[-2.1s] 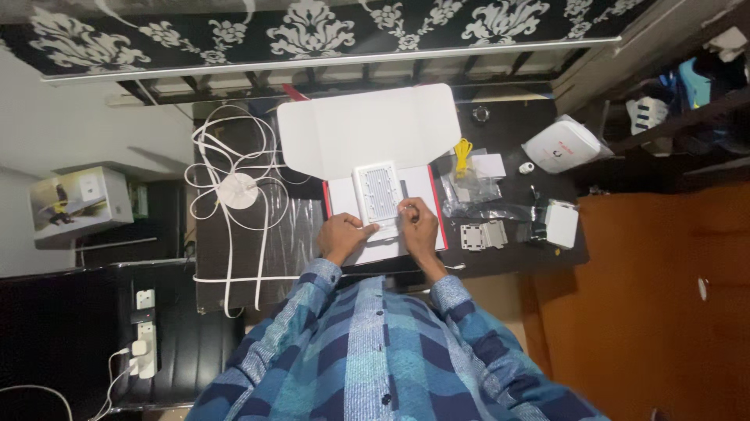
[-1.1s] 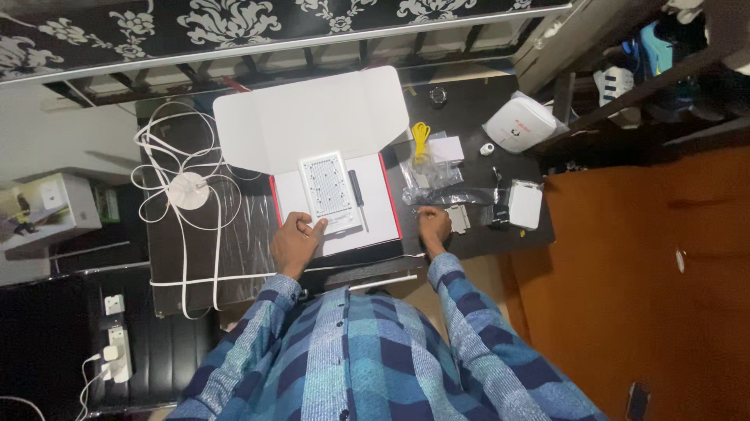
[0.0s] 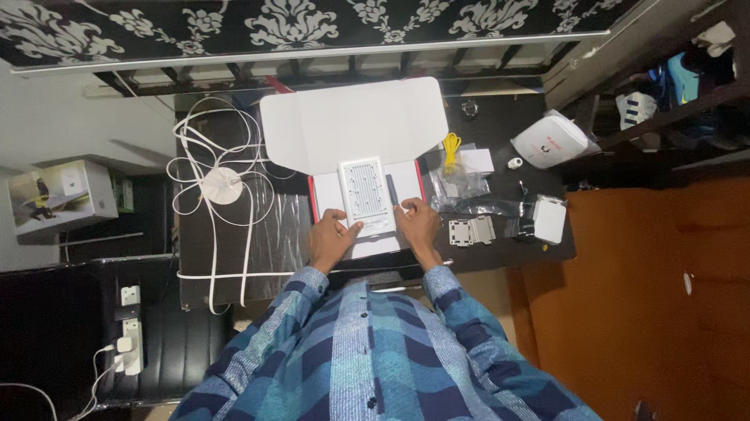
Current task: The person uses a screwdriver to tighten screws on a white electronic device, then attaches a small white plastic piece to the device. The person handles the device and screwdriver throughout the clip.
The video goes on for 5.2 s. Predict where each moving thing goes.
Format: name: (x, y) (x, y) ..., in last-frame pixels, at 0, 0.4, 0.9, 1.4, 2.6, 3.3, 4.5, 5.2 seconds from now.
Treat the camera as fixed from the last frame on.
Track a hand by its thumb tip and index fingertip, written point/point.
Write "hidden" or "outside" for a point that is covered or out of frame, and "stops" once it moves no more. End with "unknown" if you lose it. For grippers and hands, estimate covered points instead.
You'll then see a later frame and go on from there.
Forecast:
white vented electronic device: (367, 198) (369, 197) (365, 195) (363, 197) (372, 223) (369, 229) (375, 213) (348, 213)
left hand: (360, 226)/(341, 217) (362, 226)/(344, 215) (361, 224)/(342, 213) (354, 214)/(340, 233) (374, 240)/(376, 258) (359, 246)/(351, 223) (378, 220)/(371, 193) (346, 218)/(336, 200)
right hand: (396, 207)/(404, 204) (406, 205)/(412, 207) (389, 219)/(397, 219) (387, 220)/(390, 219) (384, 227)/(387, 208) (375, 242)/(374, 218) (390, 220)/(398, 201) (348, 218)/(342, 187)

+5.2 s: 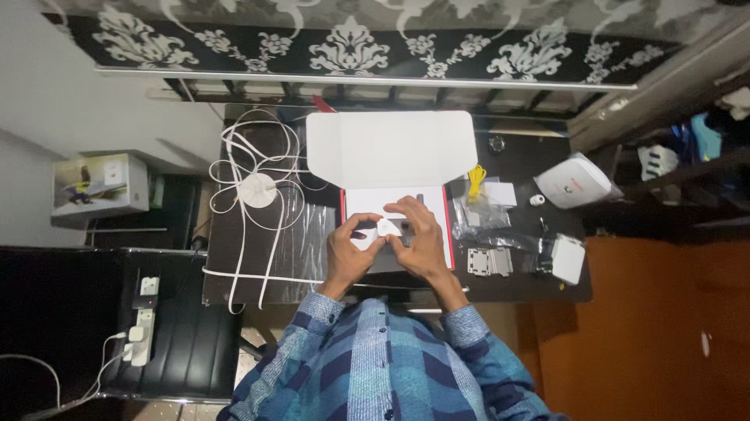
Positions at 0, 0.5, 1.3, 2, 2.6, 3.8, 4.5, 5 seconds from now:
left hand: (387, 237)/(379, 219) (380, 234)/(380, 222) (377, 228)/(376, 226) (378, 230)/(376, 226) (376, 228)/(372, 227) (376, 227)/(375, 229) (367, 229)/(369, 217) (374, 230)/(374, 227)
right hand: (389, 237)/(388, 207) (386, 237)/(392, 202) (382, 240)/(391, 207) (383, 242)/(388, 215) (383, 242)/(387, 216) (382, 236)/(384, 221) stops

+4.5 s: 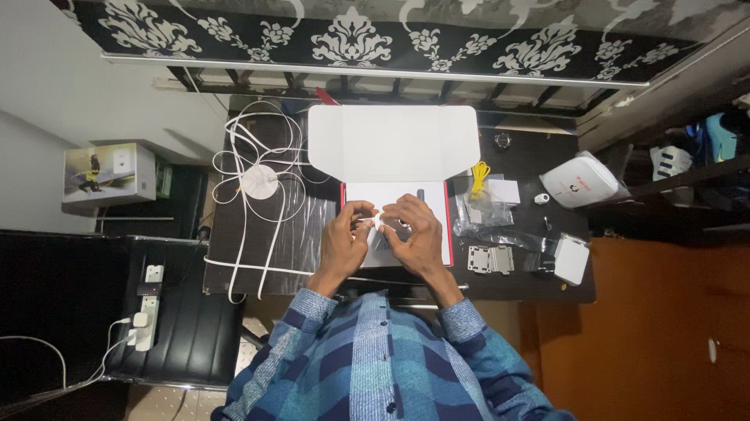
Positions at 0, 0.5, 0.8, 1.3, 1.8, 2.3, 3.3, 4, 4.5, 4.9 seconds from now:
white vented electronic device: (386, 226) (386, 226) (386, 226) (388, 228) (396, 226) (398, 225) (405, 223) stops
left hand: (369, 220)/(370, 208) (375, 222)/(375, 218) (378, 220)/(377, 216) (374, 219)/(373, 219) (402, 211)/(403, 211) (403, 209)/(402, 208) (406, 218)/(404, 209) (407, 219)/(406, 213) stops
right hand: (383, 228)/(384, 217) (383, 231)/(384, 217) (383, 231)/(383, 216) (385, 232)/(385, 215) (411, 206)/(406, 204) (410, 206)/(407, 205) (449, 223)/(449, 222) (441, 228)/(444, 227) (441, 229)/(444, 220) (442, 228)/(447, 221)

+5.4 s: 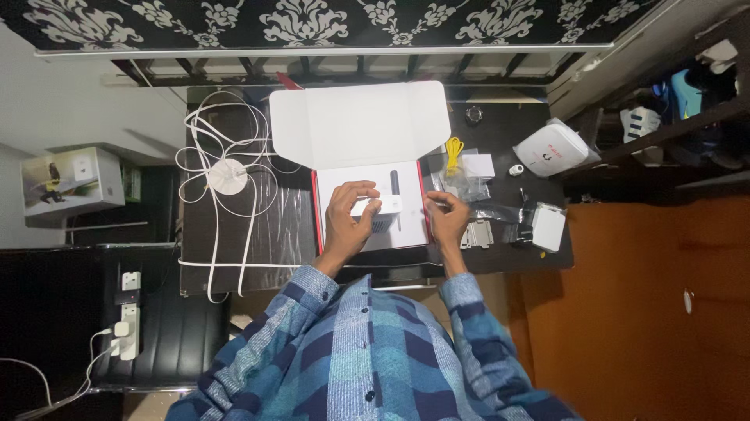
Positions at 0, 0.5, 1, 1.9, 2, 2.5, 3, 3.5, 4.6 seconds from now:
left hand: (377, 204)/(376, 198) (380, 208)/(380, 200) (384, 215)/(384, 200) stops
right hand: (426, 200)/(428, 194) (399, 213)/(399, 201) (398, 217)/(396, 207) (400, 210)/(401, 201) (400, 209)/(402, 201) (401, 207)/(401, 202) (398, 209)/(402, 203) (407, 207)/(405, 200) (404, 209)/(403, 207)

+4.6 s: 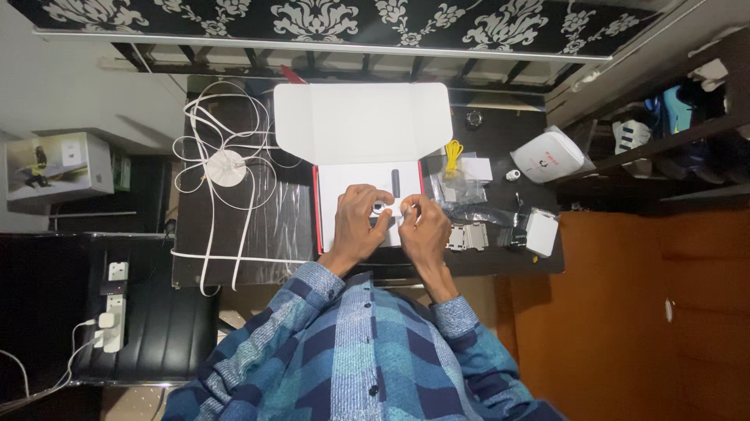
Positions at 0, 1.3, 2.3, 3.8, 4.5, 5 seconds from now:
left hand: (389, 212)/(389, 202) (392, 209)/(395, 199) (400, 207)/(396, 205) (404, 199)/(401, 199) (404, 210)/(404, 203) (406, 209)/(401, 202)

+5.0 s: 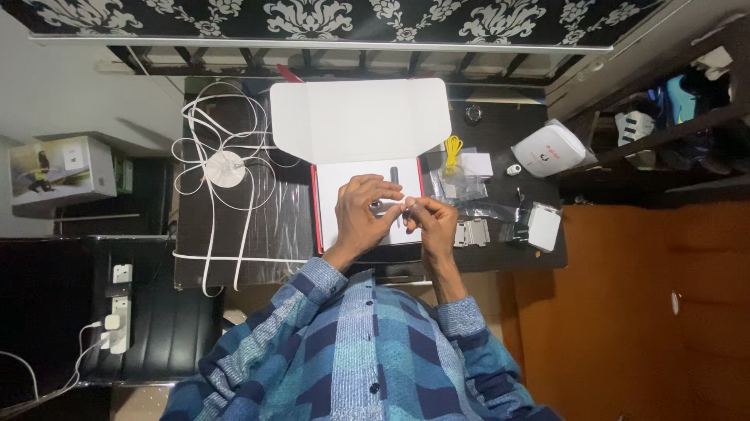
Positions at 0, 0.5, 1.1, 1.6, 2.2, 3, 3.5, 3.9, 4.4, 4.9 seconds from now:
long white cable: (217, 198) (217, 198) (217, 198) (217, 198) (217, 198) (217, 198) (217, 198) (217, 198) (217, 198) (234, 185)
left hand: (404, 205)/(399, 199) (404, 205)/(400, 200) (405, 207)/(399, 203) (404, 207)/(399, 203) (405, 217)/(401, 198) (402, 221)/(398, 191) (403, 222)/(400, 193) (403, 221)/(399, 193) (403, 216)/(398, 194) (403, 212)/(396, 193)
right hand: (410, 202)/(405, 208) (421, 198)/(418, 197) (409, 205)/(403, 206) (412, 207)/(403, 207) (426, 211)/(423, 212) (422, 214)/(423, 221) (421, 213)/(419, 225) (418, 213)/(418, 220) (446, 226)/(442, 228) (456, 254)/(459, 249)

